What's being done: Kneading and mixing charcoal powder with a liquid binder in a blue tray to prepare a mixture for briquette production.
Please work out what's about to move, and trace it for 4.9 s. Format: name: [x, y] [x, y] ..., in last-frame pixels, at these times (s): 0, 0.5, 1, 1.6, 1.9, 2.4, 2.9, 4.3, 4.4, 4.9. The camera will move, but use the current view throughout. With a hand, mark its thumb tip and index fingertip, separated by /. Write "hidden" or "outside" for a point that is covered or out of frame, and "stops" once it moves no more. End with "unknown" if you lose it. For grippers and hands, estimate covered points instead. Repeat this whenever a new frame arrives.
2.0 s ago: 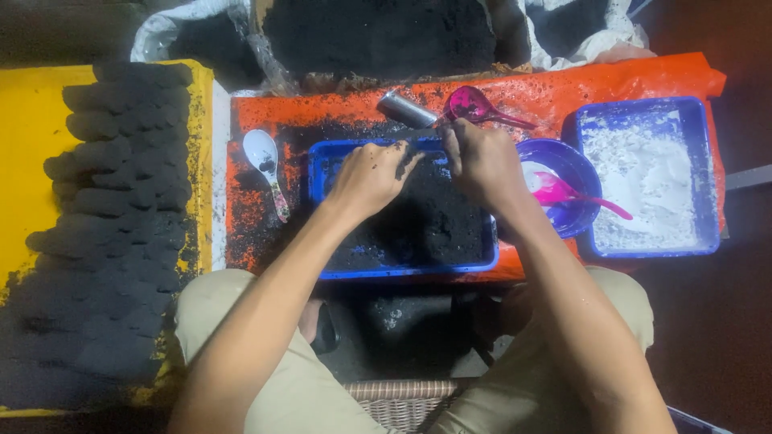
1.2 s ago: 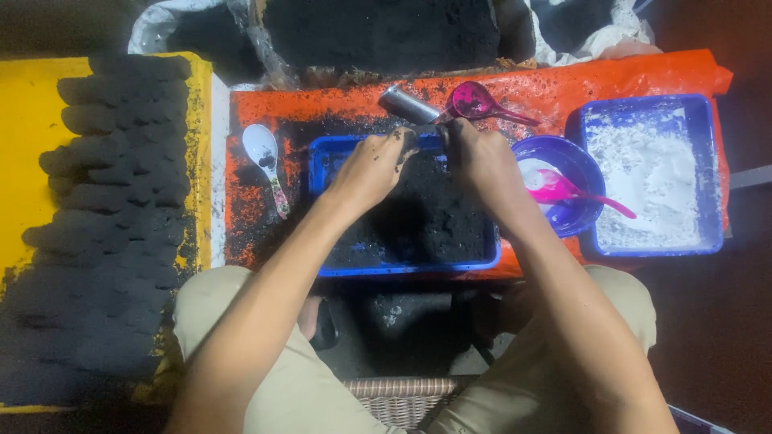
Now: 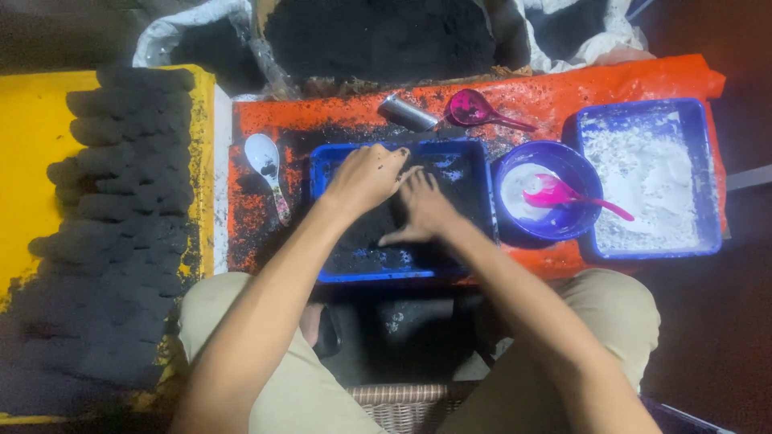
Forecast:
left hand: [401, 172]/[393, 177] [380, 245]/[378, 170] [419, 280]/[406, 201] [419, 250]/[413, 192] [405, 242]/[405, 203] [392, 212]/[388, 206] [397, 195]/[398, 170] [402, 159]/[391, 174] [406, 159]/[399, 170] [394, 157]/[396, 157]
right hand: [379, 247]/[394, 176] [407, 222]/[404, 209] [427, 228]/[423, 196] [425, 243]/[413, 201] [423, 219]/[411, 204] [425, 208]/[421, 175] [420, 195]/[419, 160] [446, 168]/[444, 134] [440, 156]/[448, 141] [446, 153]/[439, 129]

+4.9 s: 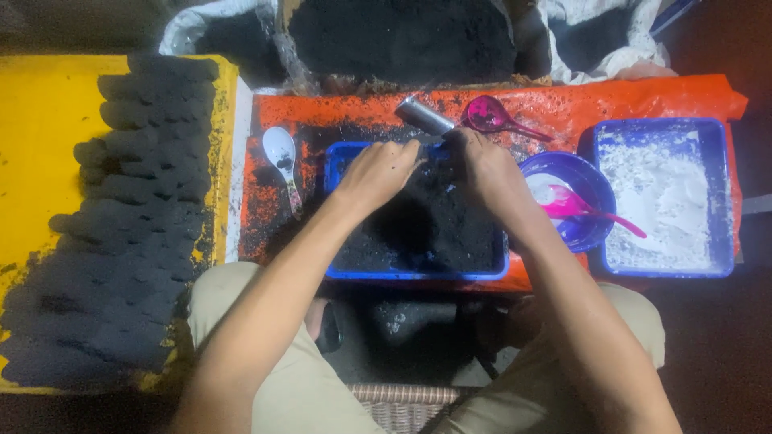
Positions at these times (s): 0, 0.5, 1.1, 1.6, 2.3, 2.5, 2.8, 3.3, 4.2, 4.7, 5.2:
round purple plastic bowl: [564, 201] [564, 201] [564, 201] [564, 201] [564, 201] [564, 201] [564, 201] [557, 206] [551, 160] [440, 167] [427, 159]
bright pink plastic spoon: [581, 209] [581, 209] [581, 209] [581, 209] [581, 209] [581, 209] [581, 209] [572, 208] [564, 173] [451, 169] [431, 171]
left hand: [410, 160]/[412, 160] [399, 172]/[419, 154] [413, 181]/[410, 177] [406, 186]/[394, 184] [406, 213]/[392, 212] [388, 215]/[375, 214] [379, 210]/[373, 206] [409, 223]/[383, 217] [442, 187]/[417, 181] [402, 124]/[414, 142] [392, 116]/[402, 134]
right hand: [462, 159]/[456, 135] [458, 163]/[464, 141] [453, 158]/[464, 171] [441, 196]/[435, 185] [468, 211]/[459, 198] [442, 214]/[445, 215] [470, 213]/[460, 206] [611, 206]/[617, 204] [609, 170]/[628, 169] [497, 157]/[515, 137] [466, 193]/[466, 187]

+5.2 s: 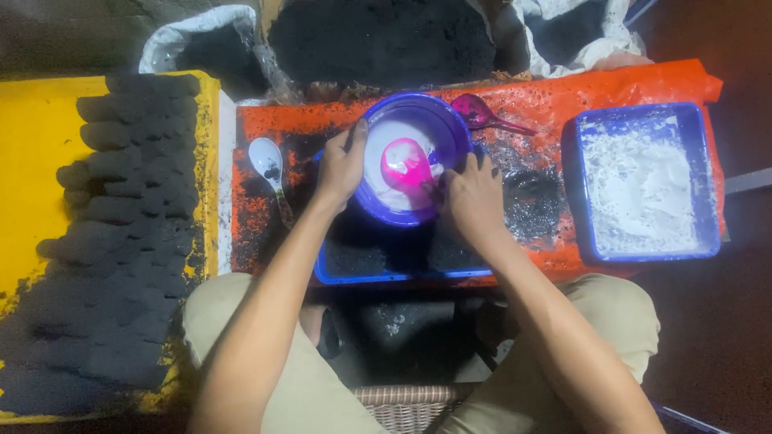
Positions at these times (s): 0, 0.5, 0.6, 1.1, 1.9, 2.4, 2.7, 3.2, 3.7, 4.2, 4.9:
bright pink plastic spoon: [416, 170] [421, 162] [426, 151] [400, 192] [391, 180] [435, 141] [396, 167] [449, 161] [387, 185] [441, 140] [448, 144]
left hand: [369, 120]/[382, 137] [365, 121]/[371, 123] [364, 119]/[370, 121] [353, 118]/[360, 120] [351, 120]/[361, 121] [361, 122]/[372, 125] [370, 128]/[381, 138] [365, 123]/[382, 136] [363, 122]/[376, 140] [370, 124]/[379, 131] [370, 122]/[375, 127]
right hand: [451, 189]/[451, 184] [446, 200]/[446, 169] [461, 186]/[452, 158] [442, 211]/[419, 184] [426, 217]/[410, 181] [452, 175]/[446, 141] [423, 200]/[410, 176] [473, 200]/[465, 170] [422, 216]/[406, 189] [468, 184]/[457, 150] [478, 185]/[466, 149]

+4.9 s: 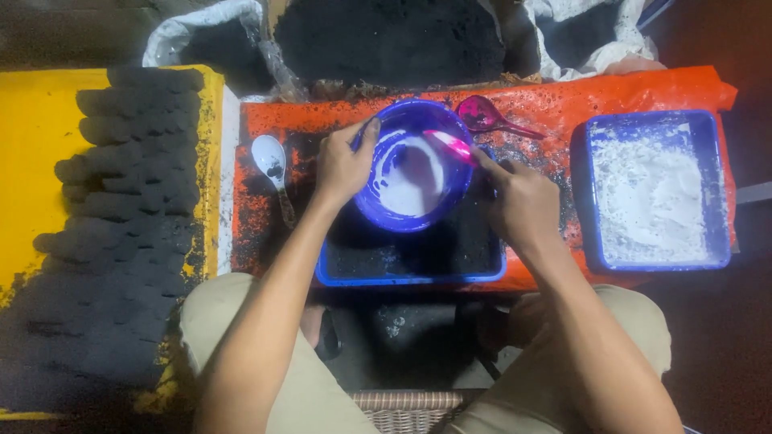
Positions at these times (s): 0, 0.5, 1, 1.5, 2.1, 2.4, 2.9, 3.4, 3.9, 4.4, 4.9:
round purple plastic bowl: [413, 165] [411, 166] [411, 170] [410, 170] [409, 170] [410, 173] [410, 172] [412, 178] [410, 177] [406, 175] [400, 178]
bright pink plastic spoon: [458, 147] [421, 165] [424, 159] [447, 144] [426, 180] [444, 134] [438, 135] [422, 146] [421, 171] [420, 193] [430, 159]
left hand: [379, 122]/[385, 128] [378, 122]/[381, 122] [380, 122]/[385, 131] [380, 122]/[387, 137] [377, 123]/[382, 140] [384, 122]/[387, 148] [382, 118]/[380, 154] [388, 127]/[382, 159] [379, 132]/[388, 136] [379, 133]/[384, 130] [379, 136]/[383, 131]
right hand: [488, 192]/[477, 154] [461, 199]/[451, 191] [461, 190]/[447, 171] [479, 175]/[466, 149] [466, 196]/[457, 180] [477, 162]/[463, 139] [469, 165]/[460, 145] [454, 187]/[439, 155] [466, 189]/[447, 172] [458, 212]/[443, 189] [463, 168]/[446, 153]

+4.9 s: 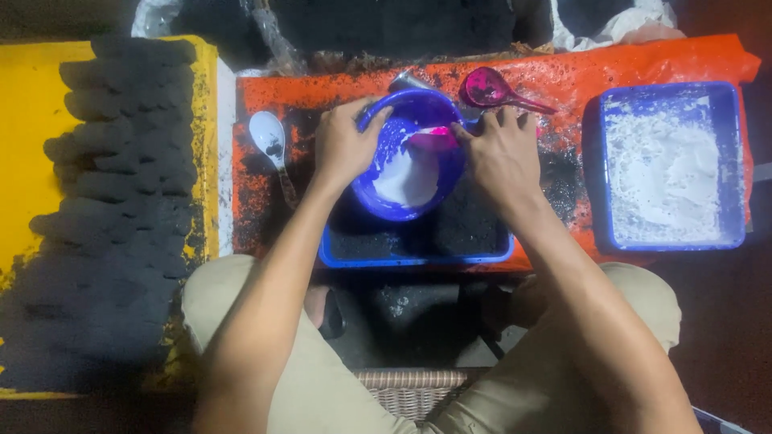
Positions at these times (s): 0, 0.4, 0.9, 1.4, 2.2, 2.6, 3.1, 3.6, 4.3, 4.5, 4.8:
round purple plastic bowl: [408, 154] [403, 152] [404, 146] [405, 142] [333, 82] [335, 84] [360, 101] [409, 142] [406, 136] [401, 129] [378, 112]
bright pink plastic spoon: [439, 134] [424, 168] [404, 180] [407, 167] [453, 168] [459, 176] [458, 157] [443, 136] [404, 175] [408, 170] [438, 176]
left hand: [386, 109]/[389, 104] [376, 107]/[381, 104] [371, 98]/[377, 121] [366, 95]/[374, 103] [268, 46]/[272, 45] [267, 45]/[272, 45] [315, 58]/[309, 58] [384, 96]/[382, 91] [380, 97]/[376, 86] [371, 86]/[369, 79] [341, 72]/[341, 66]
right hand: [474, 143]/[456, 128] [461, 172]/[454, 170] [443, 198]/[436, 194] [437, 170]/[435, 168] [493, 177]/[474, 167] [483, 182]/[497, 192] [499, 163]/[480, 141] [480, 148]/[457, 126] [437, 187]/[424, 175] [431, 179]/[428, 170] [472, 185]/[460, 176]

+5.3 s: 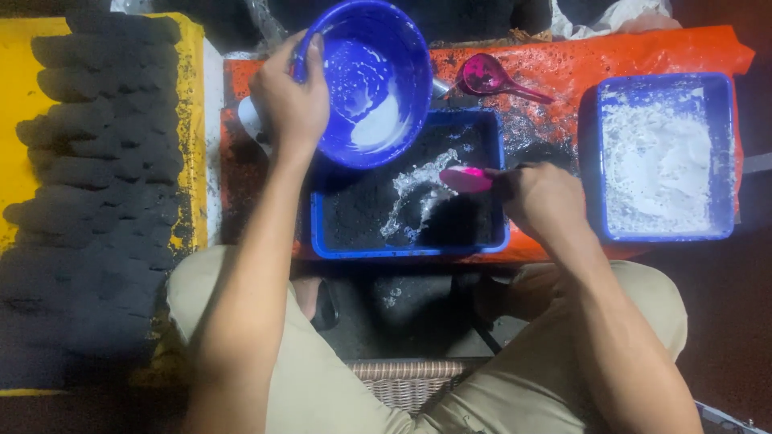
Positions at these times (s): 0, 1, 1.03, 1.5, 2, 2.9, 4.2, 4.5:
round purple plastic bowl: [362, 83] [416, 127] [417, 128] [453, 140] [483, 152] [473, 130] [462, 137] [452, 124]
bright pink plastic spoon: [472, 180] [408, 168] [407, 169] [474, 159] [498, 166] [470, 163] [451, 171] [494, 136]
left hand: [316, 41]/[315, 34] [394, 92]/[391, 78] [395, 92]/[391, 79] [432, 126]/[435, 112] [466, 163]/[480, 148] [454, 144]/[470, 128] [443, 128]/[451, 116] [417, 86]/[418, 68]
right hand: [502, 182]/[520, 198] [436, 184]/[430, 173] [435, 183]/[429, 172] [511, 179]/[505, 172] [527, 184]/[515, 176] [502, 177]/[494, 176] [484, 186]/[487, 195] [520, 162]/[522, 135]

